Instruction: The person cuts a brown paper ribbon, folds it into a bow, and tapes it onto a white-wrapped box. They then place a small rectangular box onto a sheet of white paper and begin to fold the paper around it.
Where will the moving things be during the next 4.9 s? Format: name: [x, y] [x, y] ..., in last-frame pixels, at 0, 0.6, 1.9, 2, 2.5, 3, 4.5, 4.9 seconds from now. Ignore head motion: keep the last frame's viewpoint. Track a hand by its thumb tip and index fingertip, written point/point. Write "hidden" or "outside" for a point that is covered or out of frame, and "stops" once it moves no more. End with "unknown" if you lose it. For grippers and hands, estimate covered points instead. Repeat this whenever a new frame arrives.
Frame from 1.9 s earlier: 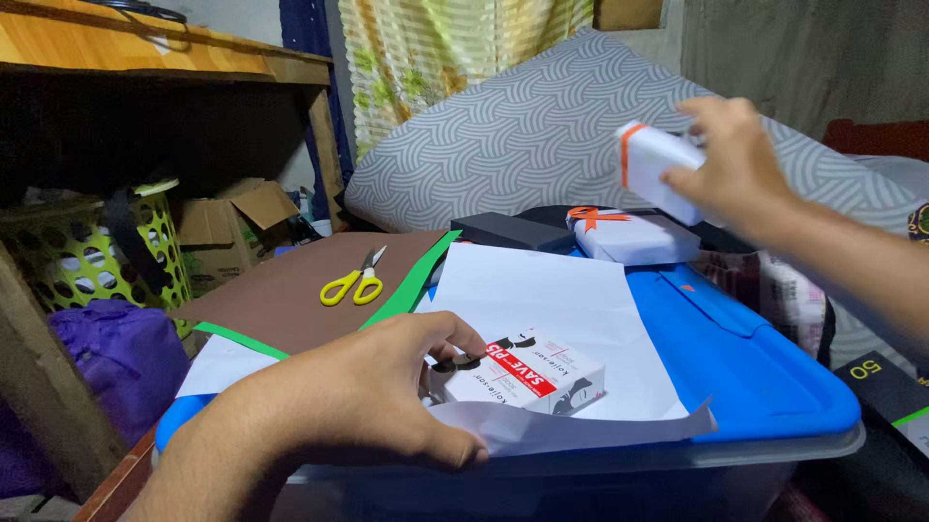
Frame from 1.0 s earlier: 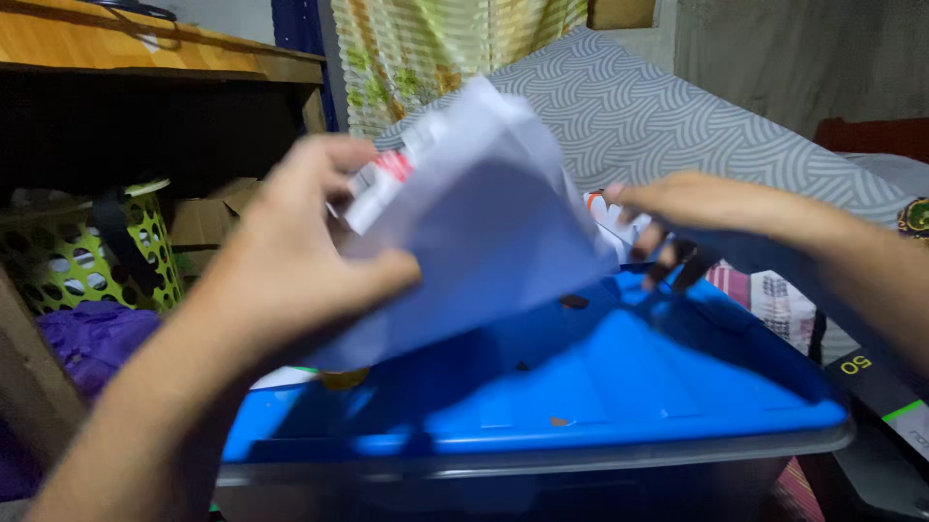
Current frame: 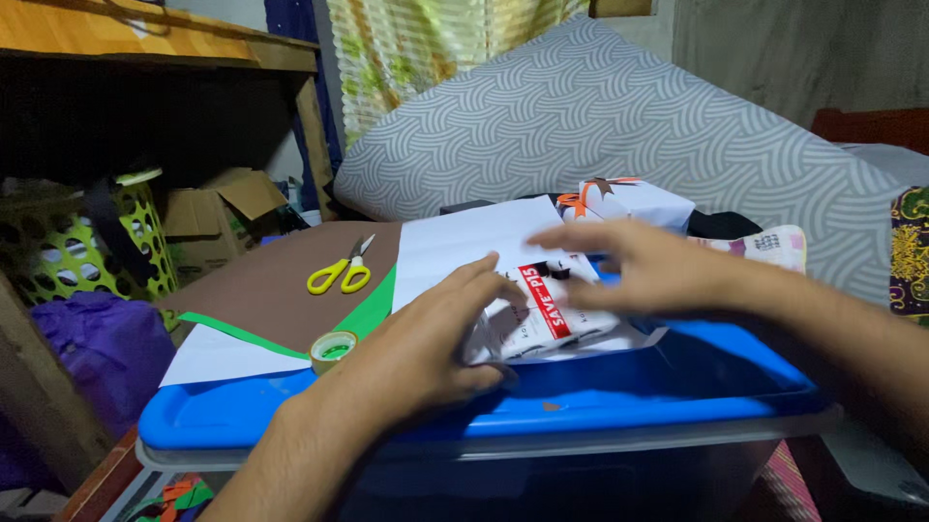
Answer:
white soap box with red stripe: [544, 304] [534, 340] [530, 341] [531, 342] [528, 338] [536, 339] stops
white wrapping paper sheet: [479, 261] [486, 281] [481, 283] [482, 283] [486, 283] stops
left hand: [502, 387]/[515, 301] [517, 391]/[495, 369] [505, 380]/[491, 354] [507, 375]/[492, 355] [503, 362]/[482, 352] [522, 365]/[505, 349] [477, 365]/[482, 348] [537, 403]/[535, 365]
right hand: [568, 295]/[538, 244] [563, 370]/[535, 325] [571, 385]/[563, 364] [573, 384]/[565, 364] [571, 377]/[560, 354] [584, 371]/[580, 357] stops

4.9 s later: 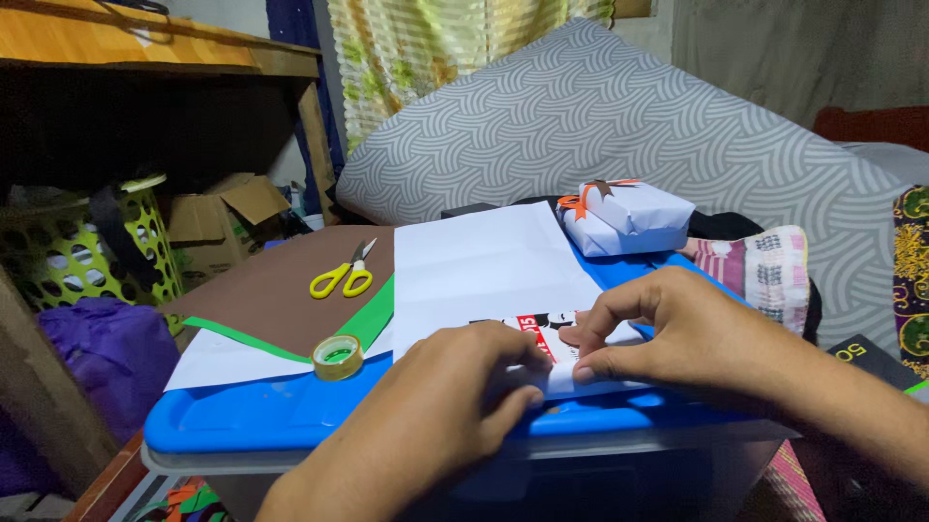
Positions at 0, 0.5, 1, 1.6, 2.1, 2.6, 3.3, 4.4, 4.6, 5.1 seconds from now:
white wrapping paper sheet: [491, 283] [492, 279] [487, 284] [510, 284] stops
yellow-handled scissors: [347, 274] [347, 274] [347, 274] [342, 270] [332, 225] outside [331, 31] [340, 254] [334, 268] [338, 273]
stack of brown, green and white paper: [283, 300] [283, 300] [295, 296] [290, 286] [284, 191] [293, 65] [354, 66] [368, 244] [367, 252] [367, 261]
orange paper sheet: hidden hidden hidden hidden hidden [379, 129] [544, 155] [544, 155] [512, 220] [399, 99]
roll of yellowish clear tape: [338, 357] [338, 357] [338, 357] [338, 357] [353, 348] [386, 365] stops
left hand: [539, 402]/[537, 364] [529, 356]/[523, 333] [241, 254]/[186, 244] [260, 268]/[255, 287] [268, 165]/[260, 159] [274, 0]/outside [312, 65]/[299, 54] [302, 263]/[313, 265] [293, 267]/[301, 275] [299, 266]/[311, 275]
right hand: [587, 375]/[586, 355] [591, 374]/[584, 354] [562, 348]/[561, 324] [376, 270]/[339, 248] [327, 261]/[313, 203] [309, 17]/outside [410, 36]/outside [589, 227]/[551, 188] [578, 237]/[543, 225] [485, 134]/[451, 123]

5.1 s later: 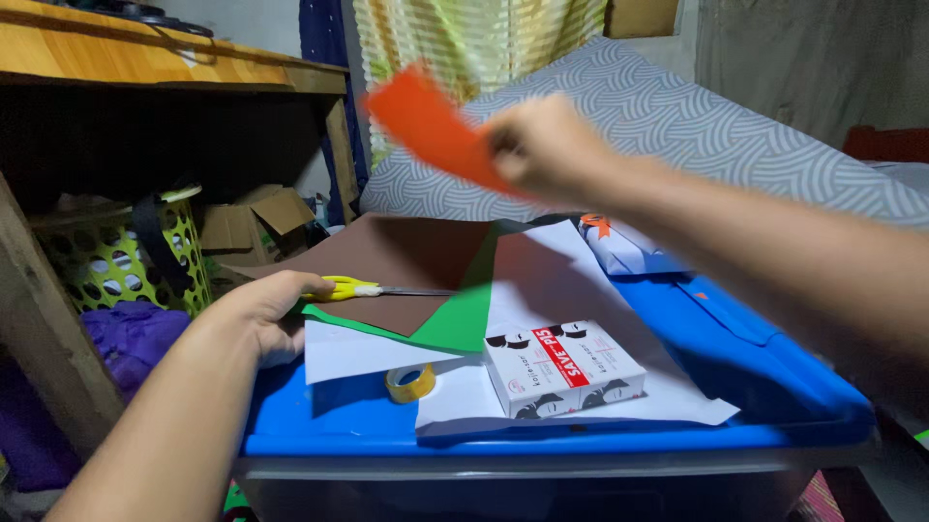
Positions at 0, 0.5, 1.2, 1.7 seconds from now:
white-wrapped gift with brown bow: [636, 235] [636, 235] [641, 207] [282, 301]
stack of brown, green and white paper: [395, 278] [382, 320] [257, 130] [260, 94]
orange paper sheet: [438, 130] [367, 265] [157, 66] [159, 49]
left hand: [329, 282]/[339, 290] [330, 265]/[341, 263] [100, 86]/[50, 67] [83, 51]/[39, 56]
right hand: [514, 160]/[481, 149] [439, 244]/[441, 232] [612, 216]/[652, 196] [312, 325]/[342, 238]

